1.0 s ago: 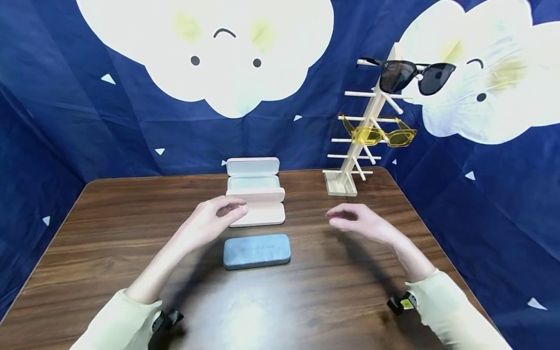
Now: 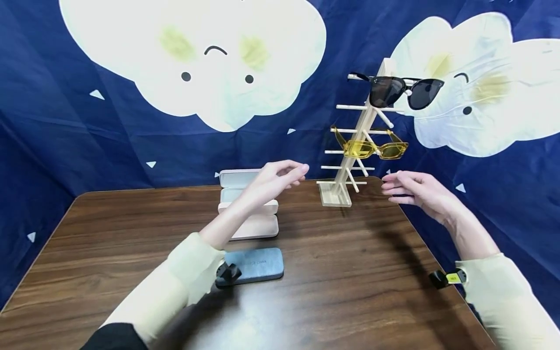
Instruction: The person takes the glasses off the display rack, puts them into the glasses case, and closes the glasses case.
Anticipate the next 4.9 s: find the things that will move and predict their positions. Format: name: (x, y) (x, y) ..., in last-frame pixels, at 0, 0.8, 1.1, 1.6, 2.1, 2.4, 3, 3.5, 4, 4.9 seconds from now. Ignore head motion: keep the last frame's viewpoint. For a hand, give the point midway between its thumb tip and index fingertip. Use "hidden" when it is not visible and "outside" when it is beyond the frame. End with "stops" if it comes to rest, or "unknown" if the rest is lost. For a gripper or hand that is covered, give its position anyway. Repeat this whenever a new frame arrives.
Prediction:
yellow sunglasses: (374, 149) (374, 149) (374, 149) (375, 149) (379, 151) (376, 155) (361, 172) (329, 187) (286, 204) (257, 227)
left hand: (301, 168) (330, 147) (338, 147) (340, 146) (341, 145) (335, 148) (319, 162) (286, 179) (245, 197) (216, 222)
right hand: (383, 176) (404, 145) (399, 146) (395, 145) (401, 146) (401, 150) (390, 166) (357, 179) (316, 194) (285, 216)

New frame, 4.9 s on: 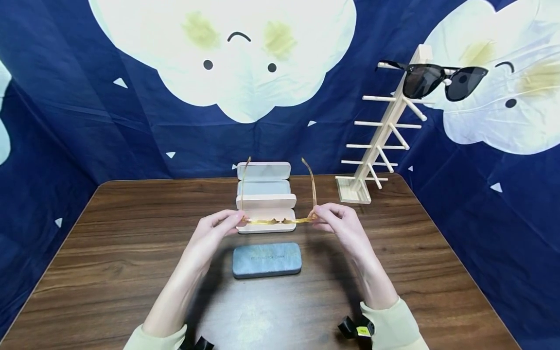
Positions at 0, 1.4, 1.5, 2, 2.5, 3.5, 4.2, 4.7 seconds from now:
yellow sunglasses: (278, 222) (269, 231) stops
left hand: (236, 215) (228, 225) (229, 225) (226, 219) (226, 216) (237, 222) (240, 227) (240, 228)
right hand: (306, 211) (293, 222) (295, 221) (296, 219) (296, 217) stops

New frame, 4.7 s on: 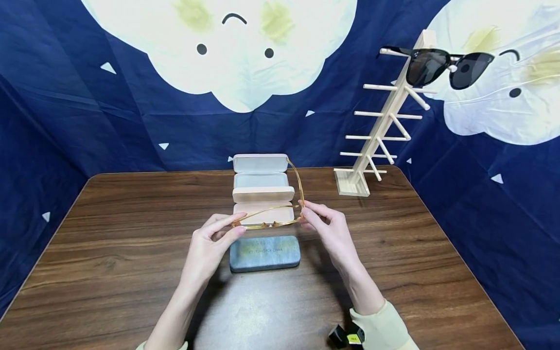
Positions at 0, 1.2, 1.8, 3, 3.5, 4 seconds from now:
left hand: (237, 221) (236, 222) (235, 222) (233, 222) (231, 222) (227, 215)
right hand: (294, 207) (288, 212) (287, 212) (289, 214) (287, 215) (282, 213)

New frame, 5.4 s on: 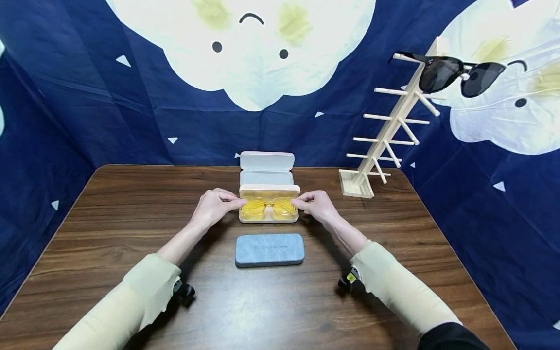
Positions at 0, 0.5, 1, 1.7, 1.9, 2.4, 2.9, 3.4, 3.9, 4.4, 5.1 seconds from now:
left hand: (235, 204) (235, 205) (236, 207) (237, 207) (238, 207) (235, 205) (232, 190) (234, 191) (238, 192) stops
right hand: (286, 204) (285, 205) (285, 207) (284, 207) (285, 206) (287, 204) (291, 193) (289, 190) (285, 193) stops

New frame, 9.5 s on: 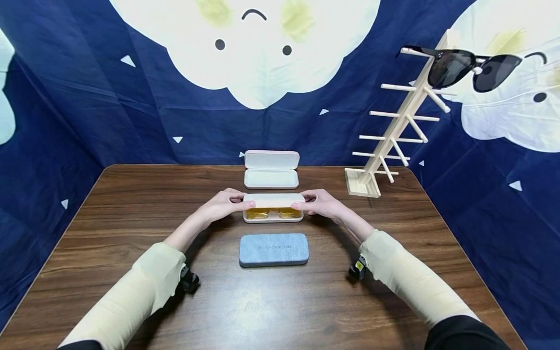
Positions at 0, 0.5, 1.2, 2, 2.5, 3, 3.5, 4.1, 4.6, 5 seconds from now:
pale pinkish-beige glasses case: (273, 207) (273, 207) (274, 207) (273, 209) (274, 211) (273, 217) (273, 218) stops
left hand: (242, 199) (242, 200) (242, 201) (243, 209) (242, 211) (241, 217) (240, 218) (243, 190) (265, 180) (280, 165)
right hand: (286, 204) (286, 205) (285, 206) (286, 213) (287, 215) (289, 218) (290, 218) (311, 201) (341, 176) (373, 155)

